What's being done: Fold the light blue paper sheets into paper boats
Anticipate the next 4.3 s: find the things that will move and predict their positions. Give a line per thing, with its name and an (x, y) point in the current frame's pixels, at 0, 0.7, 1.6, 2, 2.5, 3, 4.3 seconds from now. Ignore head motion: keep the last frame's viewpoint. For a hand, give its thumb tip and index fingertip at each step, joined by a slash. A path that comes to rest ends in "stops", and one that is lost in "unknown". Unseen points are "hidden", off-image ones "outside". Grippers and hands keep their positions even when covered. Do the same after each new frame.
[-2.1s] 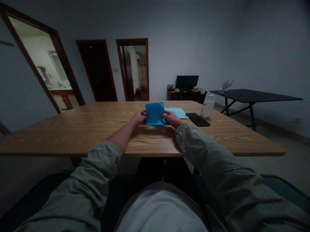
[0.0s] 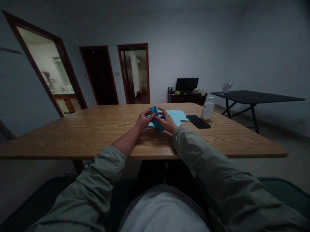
bright blue folded paper sheet: (156, 119) (157, 127) (157, 130) (156, 129) stops
left hand: (156, 114)/(154, 113) (148, 122)/(145, 119) (153, 132)/(157, 128) (153, 133)/(158, 130) (144, 136)/(149, 129) (142, 135)/(148, 130) (142, 133)/(146, 130)
right hand: (155, 117)/(157, 109) (168, 122)/(167, 122) (160, 131)/(158, 126) (160, 132)/(156, 128) (160, 137)/(157, 128) (161, 134)/(158, 129) (159, 136)/(156, 129)

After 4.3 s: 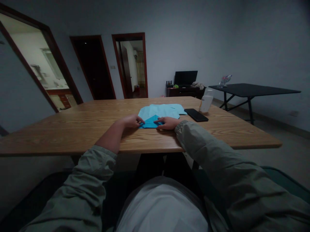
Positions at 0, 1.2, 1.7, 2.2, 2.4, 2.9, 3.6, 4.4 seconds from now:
left hand: (140, 127)/(144, 124) (142, 122)/(143, 120) (143, 123)/(143, 123) (141, 123)/(143, 123) (142, 123)/(144, 122) (147, 121)/(150, 118) (152, 124)/(154, 120) (147, 126)/(145, 118)
right hand: (157, 129)/(154, 122) (157, 126)/(155, 122) (162, 125)/(160, 119) (171, 123)/(167, 122) (169, 122)/(165, 122) (165, 120)/(162, 118) (160, 123)/(156, 119) (165, 125)/(164, 121)

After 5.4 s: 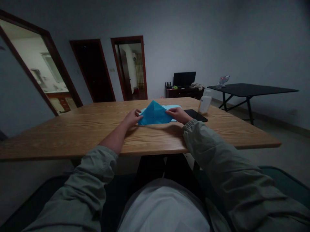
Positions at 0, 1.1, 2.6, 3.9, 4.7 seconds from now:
bright blue folded paper sheet: (155, 115) (154, 116) (157, 121) stops
left hand: (144, 116)/(142, 114) (149, 115)/(149, 113) (144, 122)/(145, 121) (149, 127)/(149, 124) (151, 117)/(153, 115)
right hand: (165, 111)/(166, 116) (165, 111)/(165, 114) (172, 120)/(174, 120) unknown

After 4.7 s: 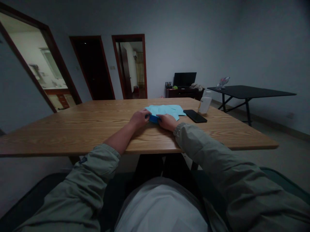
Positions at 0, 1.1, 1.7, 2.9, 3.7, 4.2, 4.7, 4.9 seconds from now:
bright blue folded paper sheet: (154, 119) (153, 122) (154, 125) (152, 122) (153, 124) (154, 116) (152, 113) (153, 113)
left hand: (149, 116)/(151, 114) (150, 126)/(152, 125) (152, 122)/(152, 118) (151, 114)/(150, 108) (153, 119)/(152, 111) (153, 119)/(152, 111) (151, 117)/(151, 110) (152, 117)/(152, 110)
right hand: (158, 120)/(157, 116) (157, 127)/(154, 123) (158, 120)/(156, 117) (155, 113)/(154, 108) (153, 113)/(152, 109) (157, 107)/(156, 109) stops

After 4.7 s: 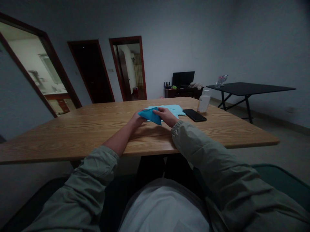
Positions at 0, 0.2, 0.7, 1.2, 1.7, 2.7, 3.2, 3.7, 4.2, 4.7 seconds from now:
left hand: (150, 119)/(150, 112) (151, 119)/(151, 112) (147, 110)/(147, 111) (147, 112)/(146, 115) (146, 109)/(144, 112) (151, 111)/(150, 107) (150, 112)/(149, 108) (151, 115)/(149, 107) (147, 113)/(147, 108) (146, 115)/(149, 108)
right hand: (153, 111)/(152, 112) (154, 110)/(154, 112) (151, 116)/(152, 116) (155, 111)/(157, 113) (155, 115)/(152, 107) (149, 115)/(147, 106) (149, 115)/(147, 107) (150, 117)/(148, 107) (154, 115)/(152, 108) (158, 115)/(151, 109)

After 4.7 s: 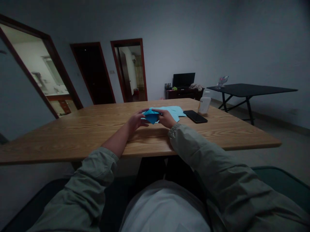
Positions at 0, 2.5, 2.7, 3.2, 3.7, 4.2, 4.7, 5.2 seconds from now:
bright blue folded paper sheet: (152, 116) (151, 121) (151, 121) (154, 124) (155, 124) (155, 124) (151, 117) (147, 116)
left hand: (147, 116)/(149, 110) (152, 121)/(150, 120) (152, 122)/(150, 120) (151, 123)/(149, 122) (151, 127)/(149, 125) (152, 125)/(150, 120) (146, 110)/(151, 115) (146, 115)/(147, 114)
right hand: (158, 116)/(152, 110) (151, 120)/(151, 115) (153, 119)/(153, 119) (159, 117)/(157, 113) (161, 121)/(156, 118) (162, 121)/(157, 119) (157, 114)/(153, 113) (154, 116)/(151, 111)

